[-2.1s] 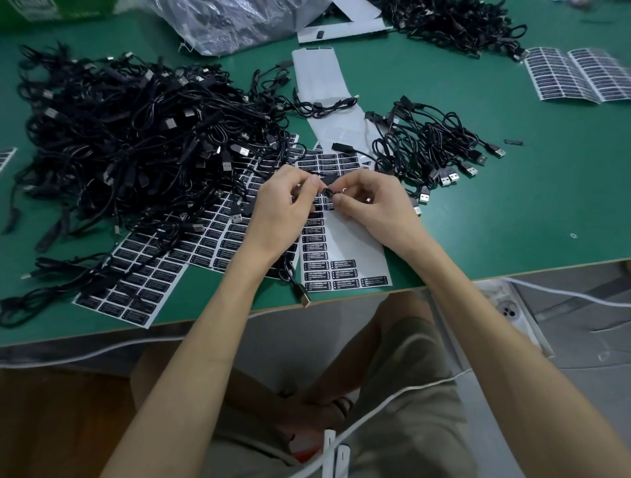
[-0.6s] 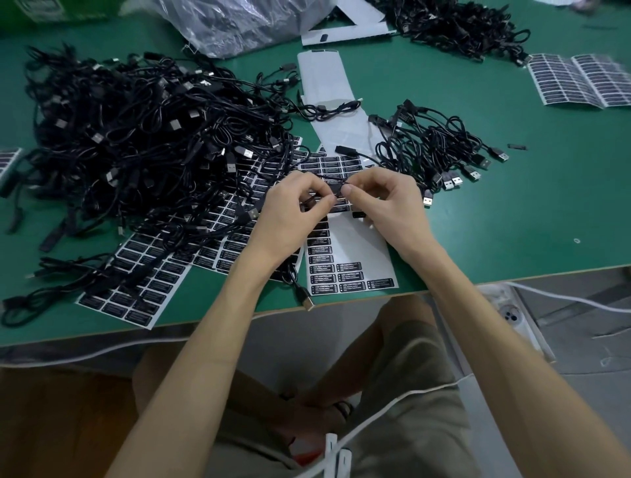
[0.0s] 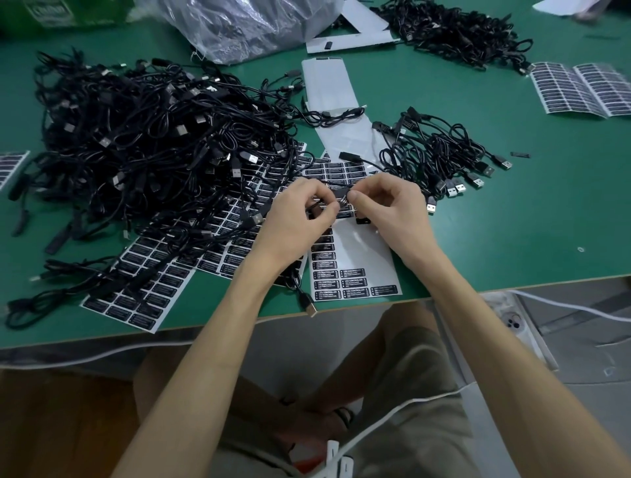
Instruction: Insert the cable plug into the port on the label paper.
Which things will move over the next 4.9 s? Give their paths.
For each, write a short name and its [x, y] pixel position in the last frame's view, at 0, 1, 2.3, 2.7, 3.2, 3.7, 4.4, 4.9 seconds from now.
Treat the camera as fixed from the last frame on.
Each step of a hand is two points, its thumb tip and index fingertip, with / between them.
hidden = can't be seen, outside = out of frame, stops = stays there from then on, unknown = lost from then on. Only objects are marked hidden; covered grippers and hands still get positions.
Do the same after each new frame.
left hand: [335, 206]/[332, 209] [330, 202]/[335, 191] stops

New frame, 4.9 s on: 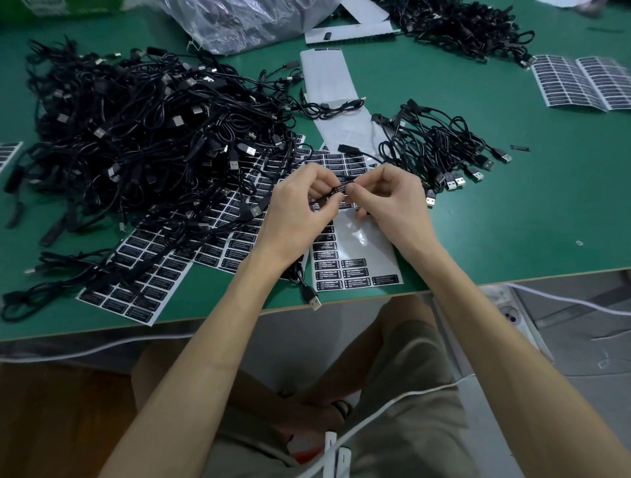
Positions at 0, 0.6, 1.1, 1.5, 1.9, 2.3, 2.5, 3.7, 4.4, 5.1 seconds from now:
black USB cable: [301, 242] [300, 242] [301, 243] [300, 242] [301, 243] [301, 243] [301, 243] [300, 241] [326, 182] [386, 161]
left hand: [338, 196]/[334, 186] [334, 194]/[333, 184] [335, 195]/[335, 184] [336, 195]/[336, 185] [335, 195]/[335, 184] [337, 196]/[343, 181] [335, 196]/[345, 186] [337, 192]/[338, 191] [329, 175]/[331, 187] [294, 177]/[300, 163]
right hand: [350, 190]/[357, 191] [353, 183]/[353, 189] [355, 182]/[356, 187] [354, 183]/[356, 189] [353, 185]/[357, 190] [354, 183]/[357, 190] [354, 185]/[357, 191] [348, 189]/[349, 191] [371, 165]/[374, 165] [372, 166]/[394, 156]

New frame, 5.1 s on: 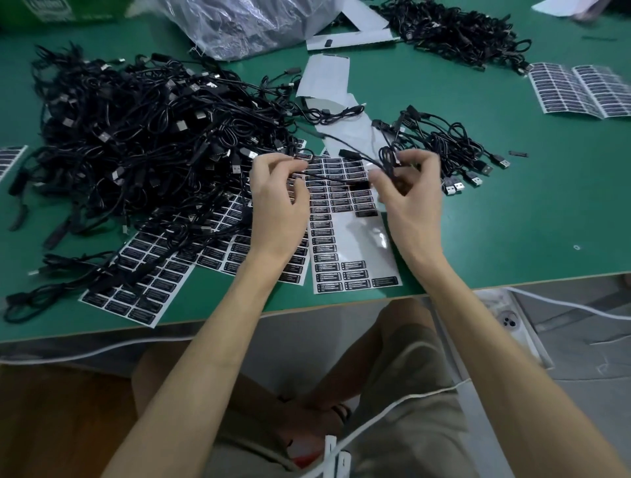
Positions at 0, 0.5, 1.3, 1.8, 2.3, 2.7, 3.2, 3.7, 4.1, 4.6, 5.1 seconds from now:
black USB cable: [301, 158] [295, 163] [357, 172] [358, 170] [346, 178] [330, 192] [310, 208] [321, 217] [328, 194] [307, 188] [307, 186]
left hand: [296, 181]/[302, 168] [299, 190]/[292, 174] [309, 197]/[334, 180] [318, 187]/[326, 179] [305, 169]/[300, 163] [278, 175]/[253, 152] [279, 160]/[288, 158] [313, 172]/[323, 170] [331, 185]/[338, 191] [302, 174]/[309, 182] [302, 176]/[310, 181]
right hand: [372, 171]/[394, 161] [380, 181]/[375, 152] [357, 192]/[368, 154] [390, 175]/[387, 154] [377, 167]/[382, 168] [342, 204]/[356, 193] [327, 213]/[330, 207] [362, 210]/[345, 195] [362, 205]/[352, 186] [319, 222]/[329, 198] [323, 216]/[331, 198]

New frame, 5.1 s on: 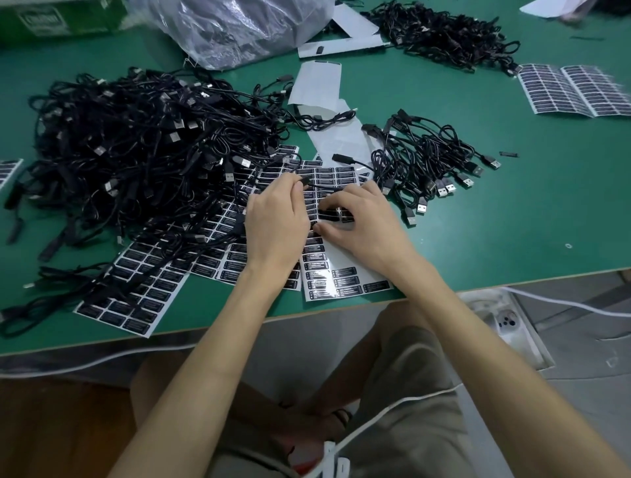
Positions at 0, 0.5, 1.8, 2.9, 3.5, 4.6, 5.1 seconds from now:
black USB cable: [299, 192] [296, 194] [303, 199] [304, 188] [306, 187] [333, 196] [327, 193]
left hand: [293, 182]/[301, 187] [308, 185]/[311, 197] [322, 203]/[324, 199] [308, 186]/[310, 198] [317, 181]/[316, 203] [336, 198]/[329, 221] [319, 191]/[326, 213]
right hand: [315, 221]/[323, 203] [318, 218]/[330, 193] [326, 213]/[331, 206] [339, 210]/[335, 193] [342, 192]/[343, 196] [351, 192]/[365, 179] [363, 181]/[360, 181]

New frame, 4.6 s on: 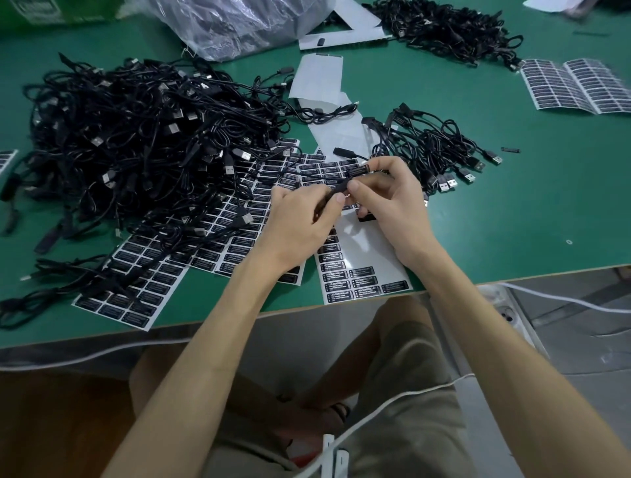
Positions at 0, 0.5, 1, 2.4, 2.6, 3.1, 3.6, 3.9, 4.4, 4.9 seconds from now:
black USB cable: [335, 190] [329, 186] [333, 185] [333, 188] [332, 188] [331, 185] [331, 181] [322, 179] [334, 183] [332, 181]
left hand: [338, 191]/[331, 215] [321, 185]/[328, 207] [318, 189]/[334, 173] [325, 190]/[337, 179] [325, 190]/[337, 179] [320, 188]/[335, 183] [321, 181]/[322, 199] [317, 185]/[327, 178] [322, 190]/[332, 179] [322, 188]/[331, 180]
right hand: [353, 186]/[368, 173] [366, 175]/[362, 174] [351, 183]/[349, 186] [348, 184]/[346, 189] [348, 185]/[346, 190] [348, 184]/[347, 189] [347, 186]/[345, 188] [350, 182]/[350, 186] [348, 186]/[345, 187] [346, 187]/[344, 187]

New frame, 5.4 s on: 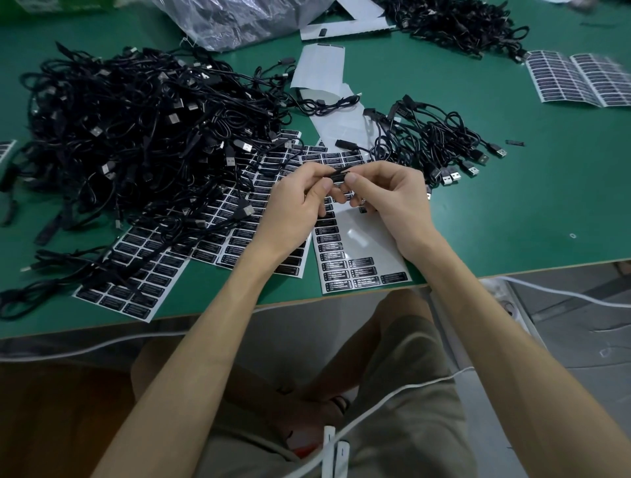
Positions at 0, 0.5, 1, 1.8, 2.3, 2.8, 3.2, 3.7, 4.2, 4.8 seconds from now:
black USB cable: [334, 174] [335, 176] [335, 178] [336, 175] [338, 179] [363, 163] [361, 161] [381, 151] [385, 150] hidden
left hand: [327, 181]/[335, 173] [327, 182]/[335, 180] [328, 182]/[333, 185] [318, 172]/[319, 183] [333, 184]/[333, 191] [336, 186]/[332, 181] [338, 188]/[328, 179] [337, 188]/[343, 152] [320, 182]/[327, 168] [323, 177]/[324, 173]
right hand: [349, 179]/[347, 179] [348, 181]/[346, 181] [346, 183]/[345, 184] [348, 177]/[351, 175] [345, 180]/[349, 187] [392, 152]/[391, 162] [386, 148]/[384, 157] [368, 152]/[392, 136] [366, 172]/[402, 140] [365, 167]/[358, 153]

